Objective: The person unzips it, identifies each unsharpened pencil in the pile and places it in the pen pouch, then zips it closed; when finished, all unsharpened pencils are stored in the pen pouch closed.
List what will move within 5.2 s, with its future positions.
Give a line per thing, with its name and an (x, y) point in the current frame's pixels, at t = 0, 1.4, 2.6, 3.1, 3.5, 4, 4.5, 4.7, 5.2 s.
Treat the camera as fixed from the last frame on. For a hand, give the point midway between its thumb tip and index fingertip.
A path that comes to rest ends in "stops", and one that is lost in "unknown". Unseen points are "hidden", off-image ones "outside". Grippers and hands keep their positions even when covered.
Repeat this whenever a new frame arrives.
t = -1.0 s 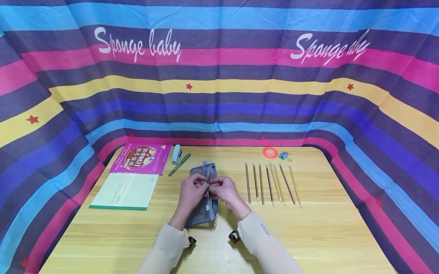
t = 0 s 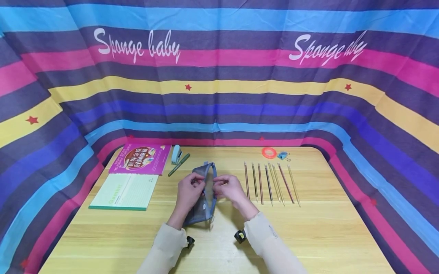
red striped pencil: (286, 184) (286, 184) (282, 184) (282, 184) (282, 184) (284, 181) (275, 177) (267, 177) (244, 186)
right hand: (212, 186) (291, 178) (282, 184) (282, 184) (281, 184) (282, 180) (275, 177) (268, 178) (243, 186)

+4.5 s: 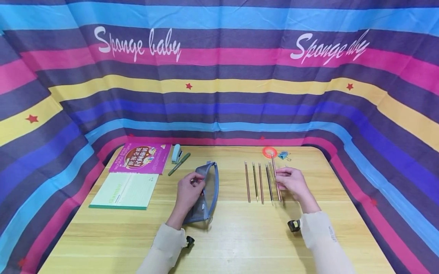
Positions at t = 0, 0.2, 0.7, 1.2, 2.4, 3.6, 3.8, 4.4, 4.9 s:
red striped pencil: (276, 177) (268, 177) (245, 186) (226, 192) (215, 195) hidden hidden hidden hidden
right hand: (276, 177) (269, 178) (244, 186) (225, 193) (212, 188) (211, 191) (213, 190) (250, 176) (266, 178)

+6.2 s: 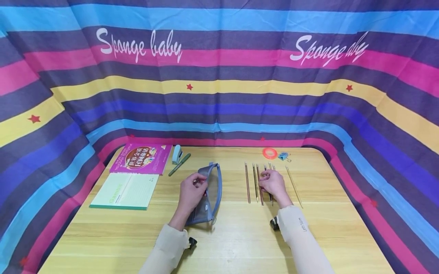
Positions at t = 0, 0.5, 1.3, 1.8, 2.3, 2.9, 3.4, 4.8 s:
red striped pencil: (260, 185) (261, 186) (261, 187) (261, 187) (255, 184) (228, 195) (220, 195) hidden
right hand: (260, 181) (261, 181) (259, 184) (258, 183) (253, 179) (225, 192) (217, 190) (213, 192)

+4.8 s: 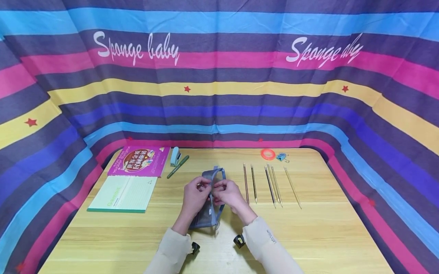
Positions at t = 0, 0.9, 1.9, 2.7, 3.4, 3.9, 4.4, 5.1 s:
right hand: (212, 194) (224, 185) (244, 180) (242, 183) (240, 187) (240, 182) (240, 178) (237, 183)

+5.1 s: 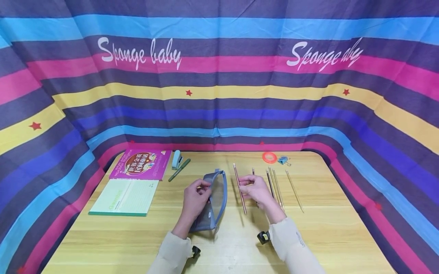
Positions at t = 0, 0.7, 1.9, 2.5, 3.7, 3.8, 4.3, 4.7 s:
red striped pencil: (240, 190) (232, 198) (219, 200) (217, 202) hidden hidden hidden hidden
right hand: (238, 186) (230, 195) (216, 195) (215, 193) (217, 194) (217, 194) (218, 194) (225, 189)

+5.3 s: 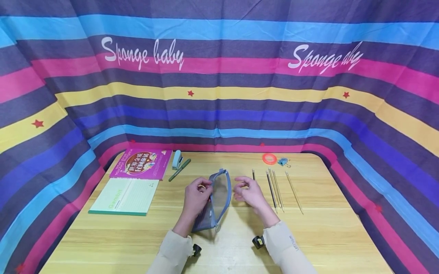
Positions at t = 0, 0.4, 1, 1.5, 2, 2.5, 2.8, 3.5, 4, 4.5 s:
gray mesh pen pouch: (214, 202) (213, 203) (210, 208) (210, 206) (211, 198) (213, 196) (212, 195) (210, 192) (207, 189) (210, 186)
left hand: (211, 188) (213, 189) (219, 194) (209, 194) (188, 211) (191, 210) (191, 207) (187, 201) (182, 192) (187, 190)
right hand: (234, 186) (228, 183) (222, 189) (225, 188) (228, 184) (229, 183) (229, 182) (229, 181) (224, 178) (195, 193)

